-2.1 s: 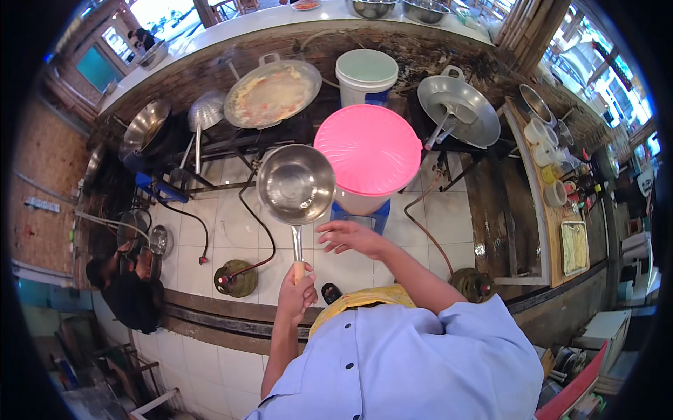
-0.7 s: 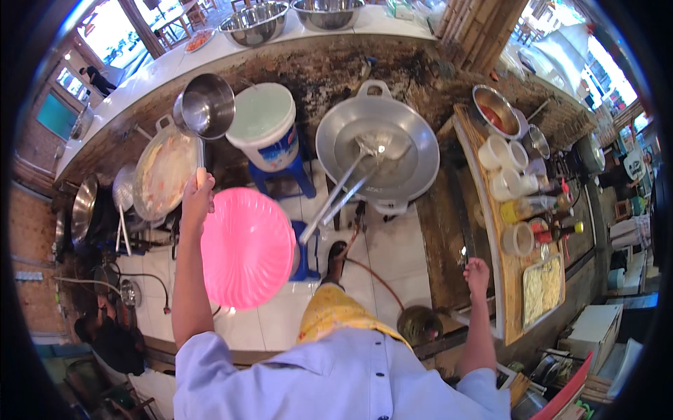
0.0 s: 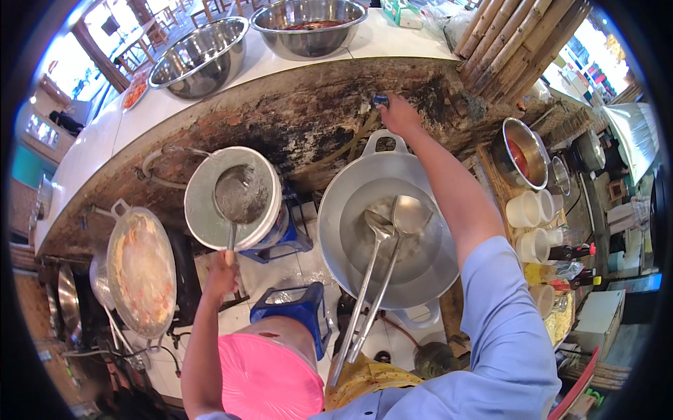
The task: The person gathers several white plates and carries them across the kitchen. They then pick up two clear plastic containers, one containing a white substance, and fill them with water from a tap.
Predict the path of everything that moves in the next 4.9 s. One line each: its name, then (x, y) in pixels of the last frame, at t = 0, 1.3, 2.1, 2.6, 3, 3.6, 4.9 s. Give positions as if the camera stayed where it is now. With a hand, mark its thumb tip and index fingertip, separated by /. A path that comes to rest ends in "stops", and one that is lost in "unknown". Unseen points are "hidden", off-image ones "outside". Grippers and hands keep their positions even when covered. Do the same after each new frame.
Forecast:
steel saucepan with wooden handle: (241, 195) (283, 249) (393, 247) (458, 294) (519, 291) (502, 311) (223, 217)
left hand: (235, 266)/(230, 253) (253, 327)/(255, 315) (341, 354)/(342, 333) (382, 380)/(387, 363) (449, 337)/(453, 317) (444, 367)/(442, 348) (235, 248)/(227, 235)
right hand: (382, 105)/(389, 96) (473, 318)/(469, 317) (398, 224)/(395, 226) (456, 286)/(455, 284) (472, 285)/(463, 281) (461, 362)/(457, 359) (475, 379)/(474, 379)

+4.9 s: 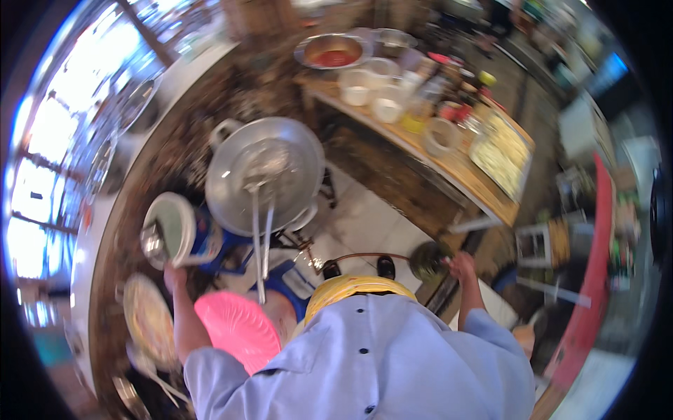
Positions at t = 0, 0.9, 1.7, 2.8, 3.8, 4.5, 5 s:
steel saucepan with wooden handle: (156, 245) (194, 253) hidden hidden hidden hidden hidden
left hand: (179, 263)/(173, 259) (367, 268)/(366, 252) (478, 178)/(477, 180) (463, 190)/(462, 197) (524, 207)/(520, 208) (510, 188)/(508, 192) (534, 114)/(534, 116)
right hand: (456, 254)/(455, 255) (468, 288)/(466, 288) (445, 355)/(442, 354) (464, 382)/(459, 382) (516, 311)/(511, 313) (569, 182)/(568, 183) (562, 197)/(561, 199)

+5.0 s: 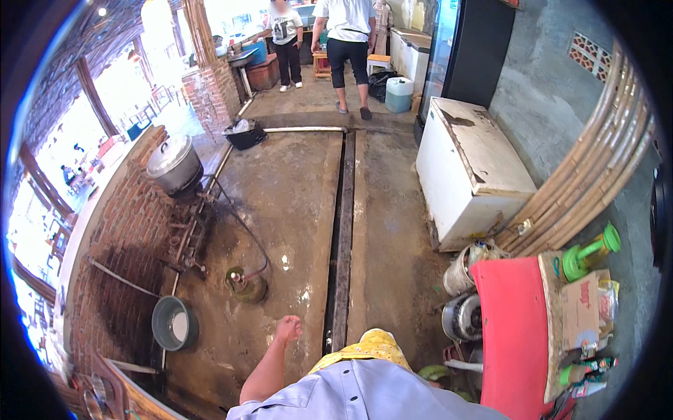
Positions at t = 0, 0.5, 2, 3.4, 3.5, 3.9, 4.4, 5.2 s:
left hand: (298, 319)/(298, 321) (286, 310)/(288, 312) (283, 142)/(283, 145) (306, 70)/(306, 70) (305, 70)/(305, 71) (289, 71)/(290, 72) (293, 64)/(293, 65) (316, 56)/(317, 56)
right hand: (426, 378)/(424, 382) (400, 229)/(398, 231) (347, 111)/(347, 113) (356, 68)/(357, 70) (356, 69)/(357, 71) (343, 71)/(343, 72) (334, 73)/(335, 76) (342, 67)/(343, 69)

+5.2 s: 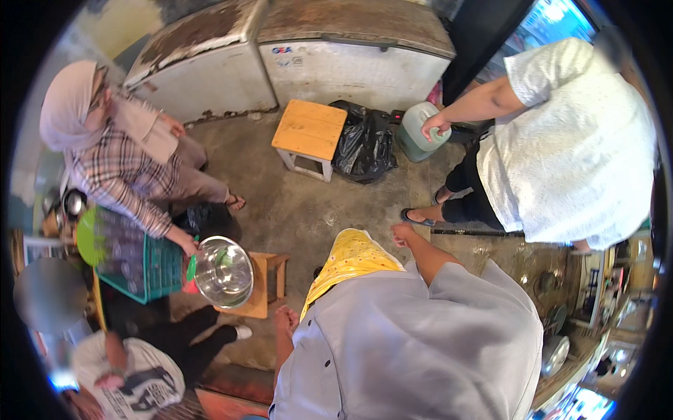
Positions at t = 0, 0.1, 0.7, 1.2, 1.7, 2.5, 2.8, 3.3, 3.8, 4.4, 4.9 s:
left hand: (289, 308)/(290, 306) (275, 293)/(276, 293) (274, 280)/(275, 281) (259, 259)/(262, 258) (225, 230)/(229, 228) (193, 191)/(196, 193) (165, 174)/(161, 179) (114, 194)/(112, 199) (91, 229)/(93, 237) (83, 241)/(84, 249) (84, 250)/(86, 255)
right hand: (392, 229)/(393, 229) (392, 233)/(393, 235) (368, 172)/(369, 174) (342, 153)/(343, 155) (276, 123)/(277, 125) (237, 108)/(238, 108) (171, 139)/(172, 143) (83, 192)/(83, 196) (41, 192)/(42, 191) (44, 203)/(47, 203) (43, 205)/(47, 206)

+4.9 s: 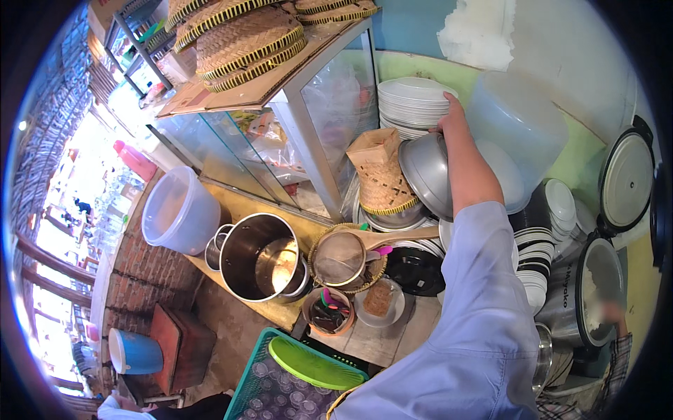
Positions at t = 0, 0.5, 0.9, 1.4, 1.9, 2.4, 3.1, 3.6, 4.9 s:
stack of white plates: (414, 101) (414, 100) (421, 87) (445, 151) outside outside outside hidden hidden
left hand: outside outside/(229, 415) (231, 419)/(227, 411) (267, 361)/(237, 287) outside unknown
right hand: (444, 92)/(441, 100) (436, 90)/(428, 93) (455, 86)/(442, 84) (529, 230)/(504, 184) outside outside outside unknown

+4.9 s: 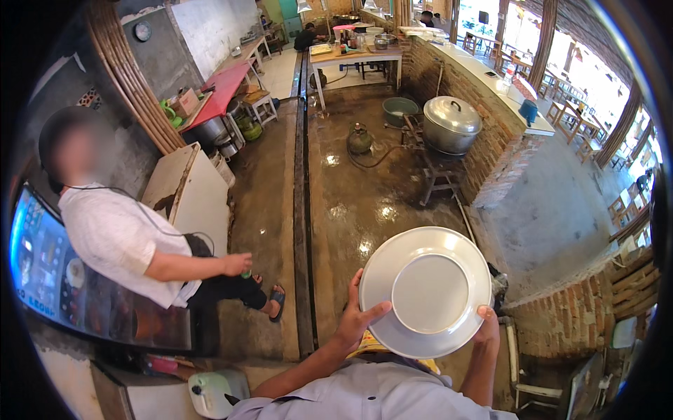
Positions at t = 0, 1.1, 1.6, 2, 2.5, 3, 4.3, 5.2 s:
stack of white plates: (426, 293) (343, 132) (336, 98) (318, 82) (310, 72) (320, 69) (326, 69) (338, 67)
left hand: (389, 303)/(364, 271) (320, 114)/(311, 119) (312, 80)/(307, 87) (304, 68)/(301, 72) (297, 60)/(296, 65) (308, 56)/(308, 61) (315, 55)/(313, 60) (261, 94)/(261, 96)
right hand: (479, 308)/(462, 291) (362, 104)/(355, 113) (346, 76)/(343, 82) (331, 63)/(329, 70) (320, 56)/(318, 61) (327, 54)/(326, 59) (332, 56)/(333, 62) (334, 69)/(334, 76)

